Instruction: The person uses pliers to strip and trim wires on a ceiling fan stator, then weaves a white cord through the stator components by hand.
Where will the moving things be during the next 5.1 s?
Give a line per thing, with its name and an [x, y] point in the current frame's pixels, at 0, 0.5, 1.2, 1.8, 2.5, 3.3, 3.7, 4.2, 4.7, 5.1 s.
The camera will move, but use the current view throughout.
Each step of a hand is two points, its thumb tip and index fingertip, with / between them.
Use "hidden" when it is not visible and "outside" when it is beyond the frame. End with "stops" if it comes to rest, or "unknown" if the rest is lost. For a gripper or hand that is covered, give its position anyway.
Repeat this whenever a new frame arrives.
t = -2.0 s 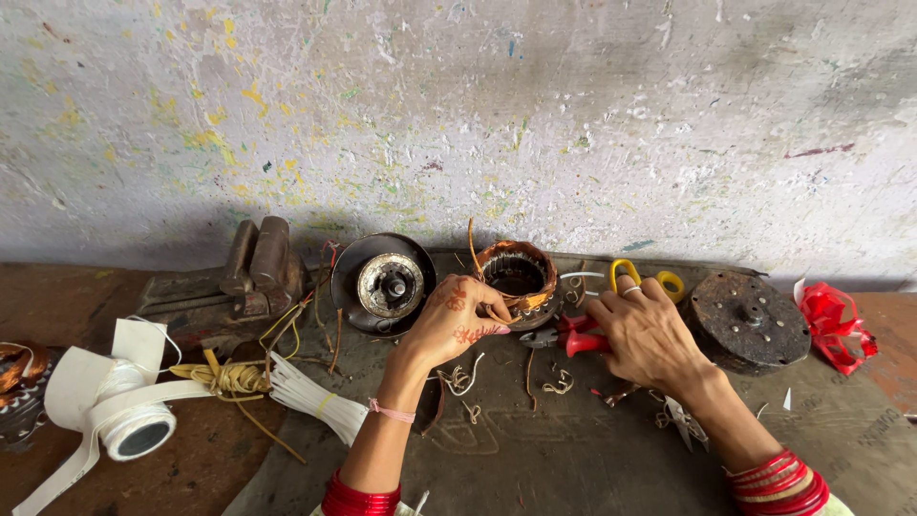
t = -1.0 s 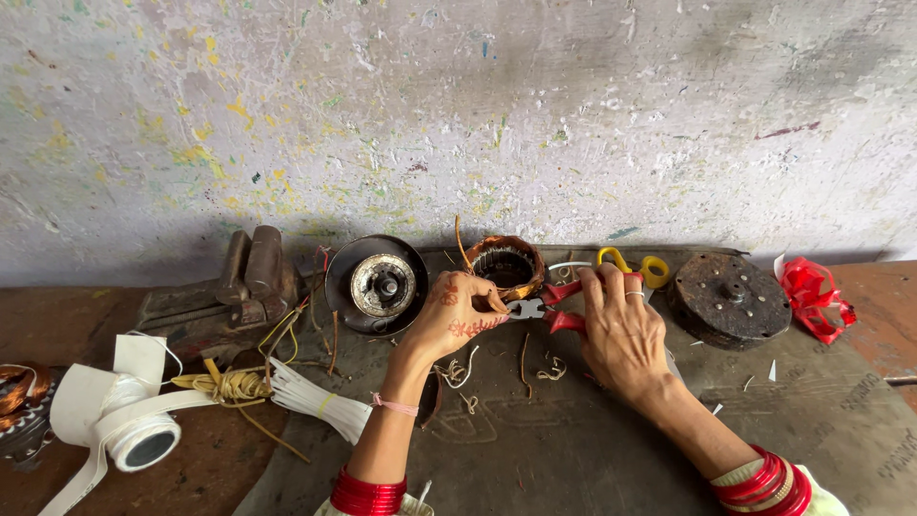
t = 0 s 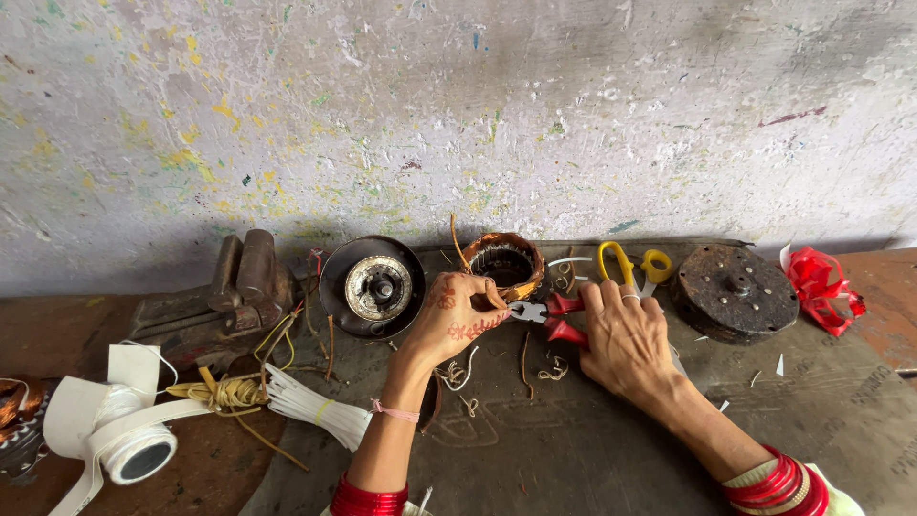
left hand: [510, 314]/[497, 307] [506, 307]/[506, 295] [509, 295]/[511, 292] [511, 297]/[511, 290] [510, 297]/[511, 290] [511, 298]/[511, 289] [514, 300]/[512, 292] [512, 298]/[512, 290] [514, 299]/[514, 292] [518, 303]/[514, 293]
right hand: [588, 344]/[588, 292] [592, 345]/[591, 298] [589, 336]/[587, 274] [590, 334]/[590, 284] [593, 329]/[587, 276] [604, 324]/[588, 275] [598, 328]/[586, 268] [601, 326]/[593, 290] [591, 331]/[580, 273] [590, 330]/[578, 275]

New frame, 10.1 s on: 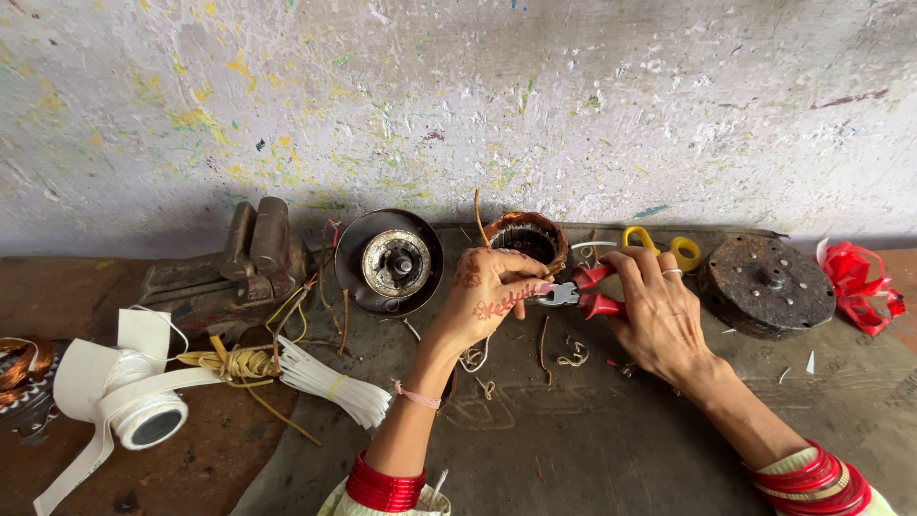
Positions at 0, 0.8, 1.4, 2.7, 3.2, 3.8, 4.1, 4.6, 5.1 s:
red-handled cutting pliers: [592, 291] [591, 294] [594, 288] [595, 335] stops
copper-wound fan stator with lead wires: [526, 251] [526, 250] [524, 250] [530, 255] [535, 255] [537, 263] [519, 225] [520, 253] [521, 252]
left hand: [545, 282]/[548, 275] [547, 284]/[546, 272] [546, 289]/[541, 281] [538, 290]/[532, 280] [511, 243]/[527, 239] [551, 191]/[530, 184] [642, 180]/[582, 186] [603, 164]/[544, 174] [579, 160]/[525, 168]
right hand: [621, 315]/[610, 253] [626, 313]/[615, 267] [621, 313]/[612, 249] [600, 312]/[608, 296] [641, 275]/[634, 249] [545, 219]/[553, 187] [587, 178]/[556, 188] [554, 192]/[541, 205] [554, 191]/[538, 210]

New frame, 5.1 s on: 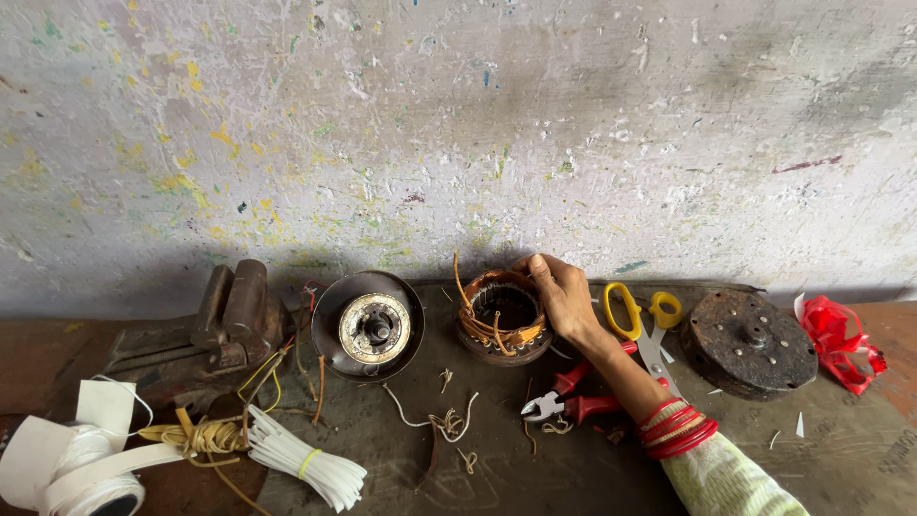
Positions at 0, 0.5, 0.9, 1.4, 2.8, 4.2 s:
left hand: [540, 271]/[491, 267] [530, 287]/[488, 279] [525, 302]/[490, 293] [515, 353]/[511, 334] [528, 351]/[518, 351] [543, 354]/[539, 337]
right hand: [534, 255]/[520, 270] [532, 255]/[520, 270] [533, 256]/[522, 267] [524, 271]/[524, 262] [520, 319]/[548, 320] [574, 244]/[607, 174]

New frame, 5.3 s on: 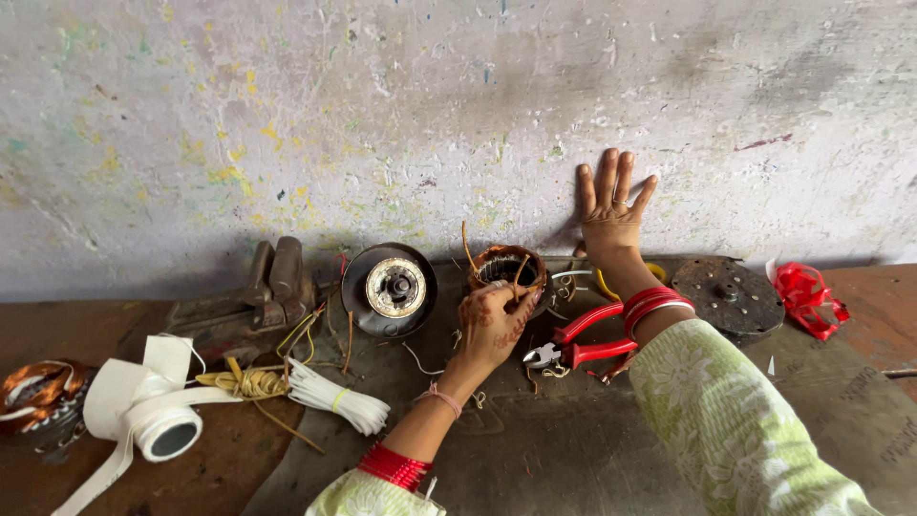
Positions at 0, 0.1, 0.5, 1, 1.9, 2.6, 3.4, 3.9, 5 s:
left hand: [537, 293]/[528, 293] [537, 299]/[529, 292] [531, 299]/[524, 297] [525, 301]/[520, 303] [543, 298]/[521, 303] [528, 303]/[531, 294] [544, 285]/[520, 283] [535, 302]/[518, 289] [516, 304]/[515, 276]
right hand: [588, 229]/[587, 163] [597, 216]/[587, 162] [599, 231]/[590, 170] [554, 260]/[560, 200] [554, 271]/[556, 271] [568, 274]/[570, 273] [552, 259]/[567, 262] [557, 262]/[565, 258] [562, 251]/[562, 247]

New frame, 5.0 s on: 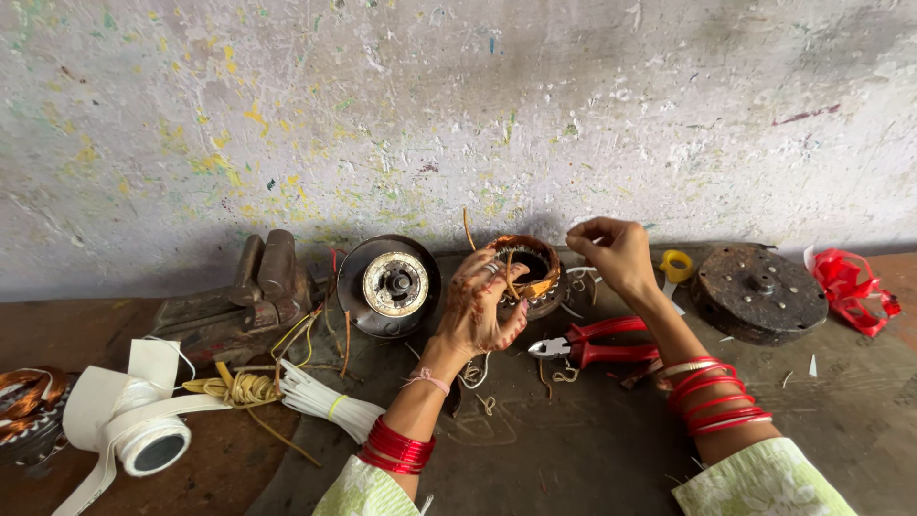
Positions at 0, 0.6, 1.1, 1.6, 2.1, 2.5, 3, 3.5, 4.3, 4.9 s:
copper-wound fan stator with lead wires: [521, 275] [521, 276] [533, 279] [528, 264] [554, 252] [565, 245] [551, 273] [545, 279] [548, 278] [540, 282]
left hand: [523, 300]/[522, 269] [534, 327]/[527, 282] [515, 247]/[519, 251] [488, 224]/[500, 228] [502, 239]/[513, 264] [501, 267]/[505, 263] [491, 298]/[482, 244] [483, 291]/[472, 246] [481, 281]/[483, 265] [477, 290]/[479, 278]
right hand: [573, 240]/[573, 235] [575, 242]/[573, 239] [602, 238]/[544, 247] [550, 241]/[546, 251] [583, 229]/[574, 239] [592, 229]/[590, 241] [572, 243]/[563, 250] [563, 248]/[558, 251] [569, 250]/[567, 253] [557, 253]/[565, 266]

